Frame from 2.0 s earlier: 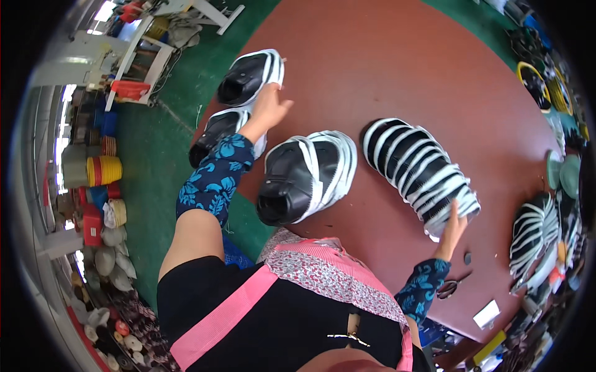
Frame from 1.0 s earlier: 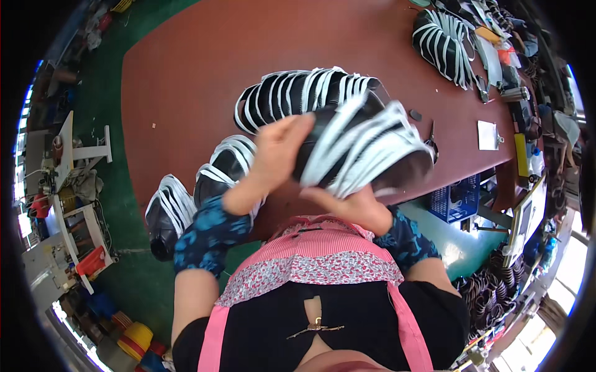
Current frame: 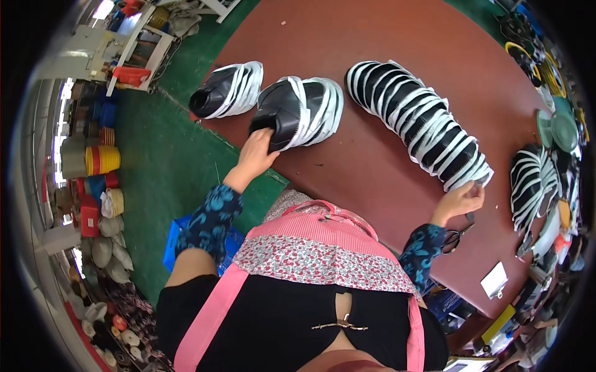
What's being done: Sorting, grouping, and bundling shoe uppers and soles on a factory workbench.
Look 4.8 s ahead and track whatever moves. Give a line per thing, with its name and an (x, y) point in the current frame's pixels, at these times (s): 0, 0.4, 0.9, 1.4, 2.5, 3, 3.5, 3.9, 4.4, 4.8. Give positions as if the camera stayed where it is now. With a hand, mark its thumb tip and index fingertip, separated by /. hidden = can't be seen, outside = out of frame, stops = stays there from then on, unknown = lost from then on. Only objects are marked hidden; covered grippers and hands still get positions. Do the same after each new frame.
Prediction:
thick stack of black shoe uppers with white edges: (298, 113) (303, 114) (342, 143) (337, 150) (351, 158) (398, 178) (389, 179) stops
small stack of black shoe uppers with white edges: (227, 90) (227, 90) (227, 90) (224, 92) (429, 222) (415, 201) hidden hidden hidden hidden
black scissors: (454, 239) (454, 239) (454, 239) (454, 239) (454, 239) (454, 239) (456, 235) (466, 171) (441, 125) (454, 144)
left hand: (278, 153)/(272, 132) (287, 157)/(287, 140) (308, 103)/(324, 119) (205, 110)/(200, 100) (409, 178)/(400, 174) (417, 177)/(427, 165) (416, 121)/(413, 116) (410, 110)/(407, 110) (405, 111)/(401, 110) (409, 111)/(406, 109)
right hand: (468, 174)/(470, 177) (334, 134)/(326, 138) (325, 140)/(340, 137) (351, 152)/(379, 156) (398, 225)/(405, 218) (415, 200)/(421, 194) (453, 240)/(457, 243) (463, 189)/(479, 180) (449, 142)/(459, 131) (458, 163)/(469, 156)

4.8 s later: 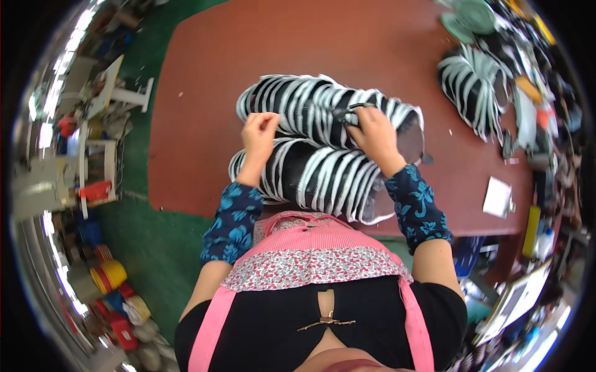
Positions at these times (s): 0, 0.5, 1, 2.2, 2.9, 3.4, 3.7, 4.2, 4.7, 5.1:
long nested stack of black shoe uppers with white edges: (326, 112) (326, 112) (326, 112) (326, 112) (326, 112) (326, 112) (326, 112) (326, 112) (326, 112) (325, 125)
thick stack of black shoe uppers with white edges: (312, 179) (312, 179) (312, 179) (312, 179) (310, 181) (311, 186) (320, 199) (309, 196) (304, 188) (315, 194)
black scissors: (343, 113) (442, 192) stops
long white tying strip: hidden hidden hidden (315, 303) (364, 227) (307, 197) (270, 177) (215, 146) (406, 213) (389, 187)
left hand: (277, 119)/(275, 118) (406, 345)/(410, 330) (418, 363)/(410, 350) (308, 280)/(309, 292) (232, 156)/(242, 160) (253, 181)/(270, 182) (262, 175)/(278, 180) (197, 143)/(206, 138) (356, 187)/(362, 166) (269, 124)/(271, 119)
right hand: (356, 128)/(361, 114) (445, 201)/(455, 199) (431, 236)/(431, 233) (313, 282)/(307, 279) (352, 184)/(344, 179) (338, 179)/(321, 173) (341, 195)/(324, 189) (341, 203)/(329, 196) (346, 188)/(337, 181) (386, 113)/(370, 113)

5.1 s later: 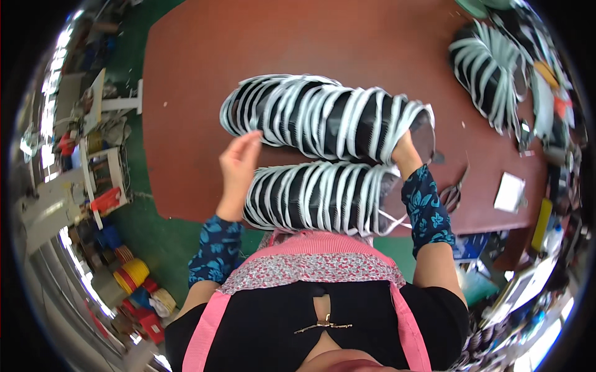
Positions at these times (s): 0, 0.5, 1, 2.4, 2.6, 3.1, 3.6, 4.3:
long nested stack of black shoe uppers with white edges: (326, 119) (311, 118) (290, 133) (313, 122) (330, 123) (328, 115) (324, 120) (324, 120)
thick stack of black shoe uppers with white edges: (321, 198) (321, 198) (321, 198) (321, 198) (335, 188) (339, 192) stops
long white tying strip: (395, 222) (229, 87) hidden (439, 243) (444, 246) (389, 165) (424, 197) (380, 156)
left hand: (256, 141)/(259, 134) (227, 101)/(241, 101) (226, 145)/(245, 144) (351, 154)/(348, 149) (364, 170)/(361, 164) (359, 179)/(360, 177) (362, 174)/(359, 173) (358, 177)/(355, 177)
right hand: (397, 108)/(377, 107) (314, 115)/(305, 114) (285, 117)/(279, 119) (379, 148)/(386, 139) (391, 192)/(409, 183) (392, 141)/(392, 140) (363, 135)/(369, 136) (378, 132)/(387, 128)

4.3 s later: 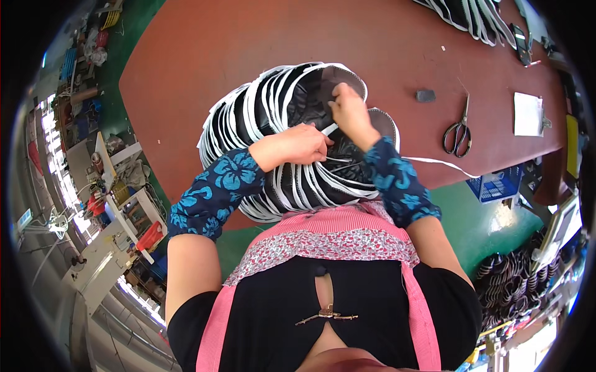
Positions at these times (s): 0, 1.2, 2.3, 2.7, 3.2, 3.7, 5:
long white tying strip: (332, 130) (378, 133) (381, 151) (387, 159) (406, 156) (388, 169) (374, 162)
left hand: (320, 159)/(319, 159) (311, 131)/(319, 125) (291, 130)/(278, 126) (292, 88)/(278, 106) (330, 87)/(321, 108) (361, 178)/(344, 173) (332, 162)/(340, 158)
right hand: (330, 102)/(338, 93) (331, 129)/(329, 132) (315, 198)/(317, 195) (289, 247)/(291, 241) (360, 264)/(352, 265) (346, 192)/(344, 179) (340, 170)/(339, 176)

